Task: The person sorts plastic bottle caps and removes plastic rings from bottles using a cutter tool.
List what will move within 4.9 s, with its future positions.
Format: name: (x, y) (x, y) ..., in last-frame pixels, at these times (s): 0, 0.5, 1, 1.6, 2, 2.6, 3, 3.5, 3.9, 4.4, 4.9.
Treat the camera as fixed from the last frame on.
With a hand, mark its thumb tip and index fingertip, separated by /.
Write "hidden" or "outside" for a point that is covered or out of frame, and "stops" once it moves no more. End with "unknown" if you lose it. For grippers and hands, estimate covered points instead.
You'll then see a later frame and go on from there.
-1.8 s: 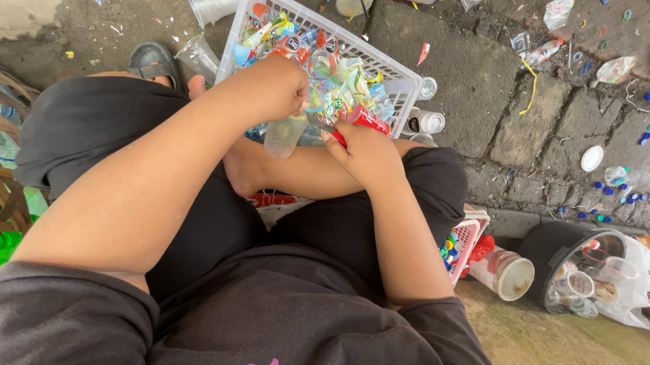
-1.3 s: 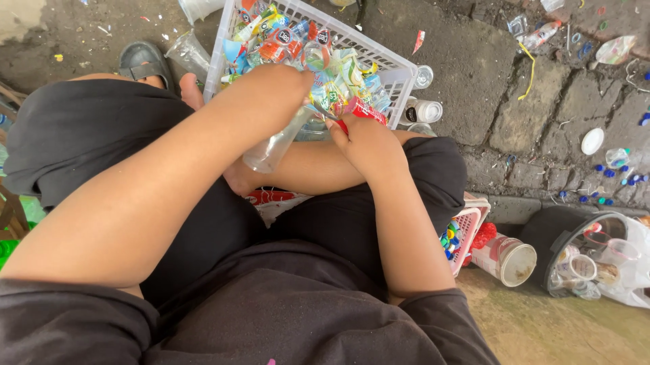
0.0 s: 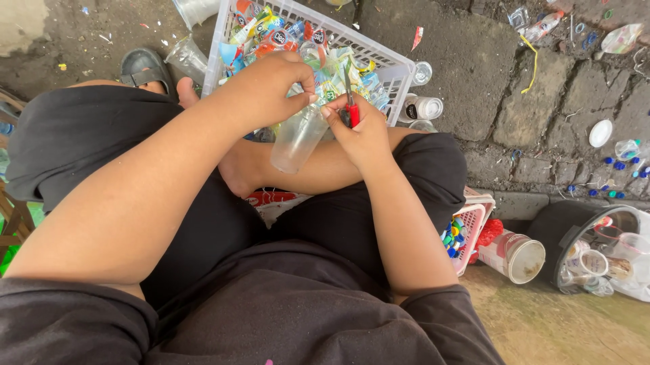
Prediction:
clear plastic cup: (300, 138) (280, 138) (279, 158) (282, 157) (279, 143) (304, 116) (286, 109) (265, 132) (270, 132) (277, 133) (290, 117)
red utility cutter: (353, 112) (343, 118) (335, 130) (311, 156) (313, 150) (319, 130) (324, 124) (321, 130) (313, 126) (309, 121) (298, 120)
left hand: (308, 99)/(305, 96) (306, 96)/(307, 92) (297, 104)/(292, 104) (288, 109)/(278, 113) (294, 102)/(288, 100) (292, 95)/(286, 96) (295, 76)/(283, 77) (284, 85)/(284, 87) (287, 90)/(287, 92) (289, 100)/(283, 103) (282, 100)/(277, 101)
right hand: (328, 115)/(332, 113) (318, 123)/(325, 118) (313, 136)/(320, 124) (304, 152)/(302, 136) (305, 151)/(307, 132) (306, 133)/(321, 119) (308, 126)/(327, 112) (310, 136)/(321, 115) (307, 130)/(312, 119) (306, 122)/(309, 118) (294, 122)/(304, 119)

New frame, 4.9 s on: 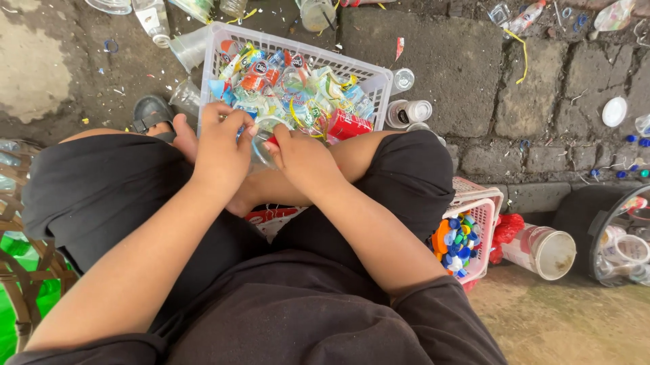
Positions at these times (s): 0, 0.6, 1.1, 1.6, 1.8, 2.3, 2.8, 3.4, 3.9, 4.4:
clear plastic cup: (264, 142) (264, 151) (274, 149) (277, 153) (280, 151) (294, 152) (269, 150) (255, 138) (292, 130) (307, 137)
red utility cutter: (273, 143) (278, 142) (285, 143) (285, 146) (286, 147) (299, 150) (311, 153) (310, 146) (342, 142) (348, 137)
left hand: (253, 128)/(249, 129) (256, 141)/(251, 142) (263, 134)/(249, 153) (264, 131)/(242, 143) (264, 138)/(251, 155) (286, 149)/(273, 161) (288, 153)/(277, 162) (285, 149)/(273, 150) (265, 139)/(259, 140) (268, 129)/(266, 144)
right hand: (268, 145)/(280, 141) (273, 143)/(285, 139) (281, 146)/(294, 135) (282, 149)/(291, 136) (283, 149)/(292, 138) (296, 153)/(307, 147) (307, 154)/(317, 155) (307, 150)/(307, 155) (323, 126)/(324, 125) (329, 123)/(336, 119)

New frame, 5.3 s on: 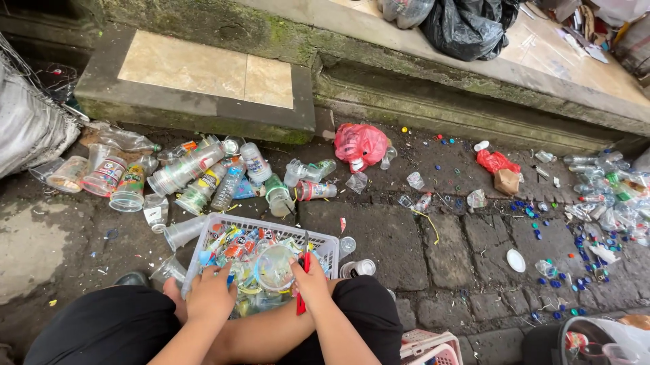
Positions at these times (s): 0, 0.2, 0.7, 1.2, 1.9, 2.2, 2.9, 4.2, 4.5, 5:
clear plastic cup: (276, 268) (276, 267) (266, 291) (258, 309) (247, 291) (223, 300) (235, 298) (217, 310) (219, 326) (215, 336)
red utility cutter: (304, 272) (304, 271) (293, 276) (280, 280) (282, 266) (256, 303) (246, 322) (255, 302) (263, 300) (262, 307)
left hand: (234, 287)/(227, 265) (230, 269)/(228, 253) (249, 287)/(249, 272) (239, 298)/(240, 289) (225, 290)/(224, 294) (207, 296)/(200, 303) (222, 293)/(216, 297) (216, 287)/(210, 292) (219, 294)/(227, 276) (217, 299)/(216, 296)
right hand: (293, 261)/(297, 261) (293, 261)/(297, 262) (276, 275)/(282, 269) (260, 292)/(268, 280) (272, 263)/(272, 262) (250, 312)/(248, 298) (241, 337)/(237, 319) (254, 313)/(250, 295) (252, 314)/(253, 300) (255, 321)/(251, 305)

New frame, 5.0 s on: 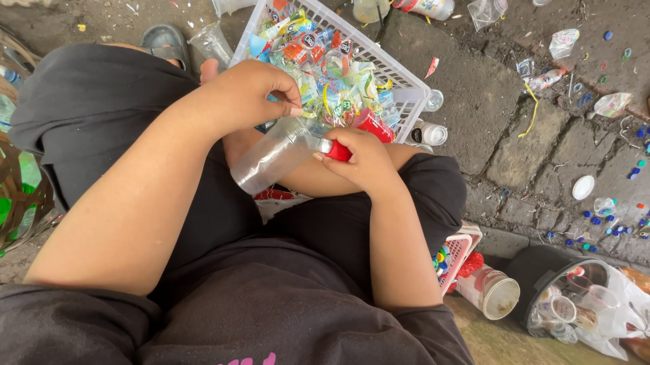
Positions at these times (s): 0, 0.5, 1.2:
clear plastic cup: (276, 155) (267, 168) (275, 174)
red utility cutter: (338, 151) (329, 160) (341, 167)
left hand: (291, 114)/(290, 109) (290, 143)/(285, 140) (307, 154)/(306, 151)
right hand: (324, 161)/(327, 142) (313, 165)/(322, 155) (321, 175)/(336, 165)

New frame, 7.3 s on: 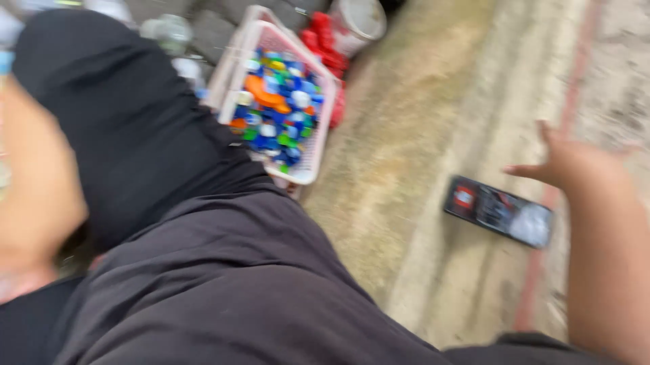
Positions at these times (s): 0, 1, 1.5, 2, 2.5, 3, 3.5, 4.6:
left hand: (5, 198)/outside outside outside outside outside outside outside outside
right hand: (506, 173)/(545, 122) outside outside outside outside outside outside outside

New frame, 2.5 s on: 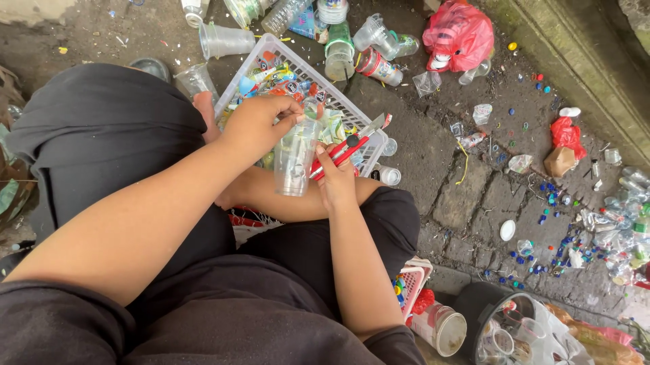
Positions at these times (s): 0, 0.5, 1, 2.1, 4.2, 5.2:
clear plastic cup: (296, 155) (299, 160) (309, 166) (303, 163) (308, 146) (308, 173)
red utility cutter: (347, 148) (354, 143) (357, 150) (344, 159) (349, 166) (364, 188)
left hand: (296, 121)/(297, 119) (301, 145)/(300, 144) (307, 153)/(311, 148) (287, 149)/(286, 146) (262, 83)/(232, 62) (210, 103)/(203, 96)
right hand: (320, 148)/(328, 152) (325, 146)/(333, 150) (328, 154)/(339, 160) (320, 166)/(332, 173) (334, 161)/(337, 160) (347, 183)/(354, 189)

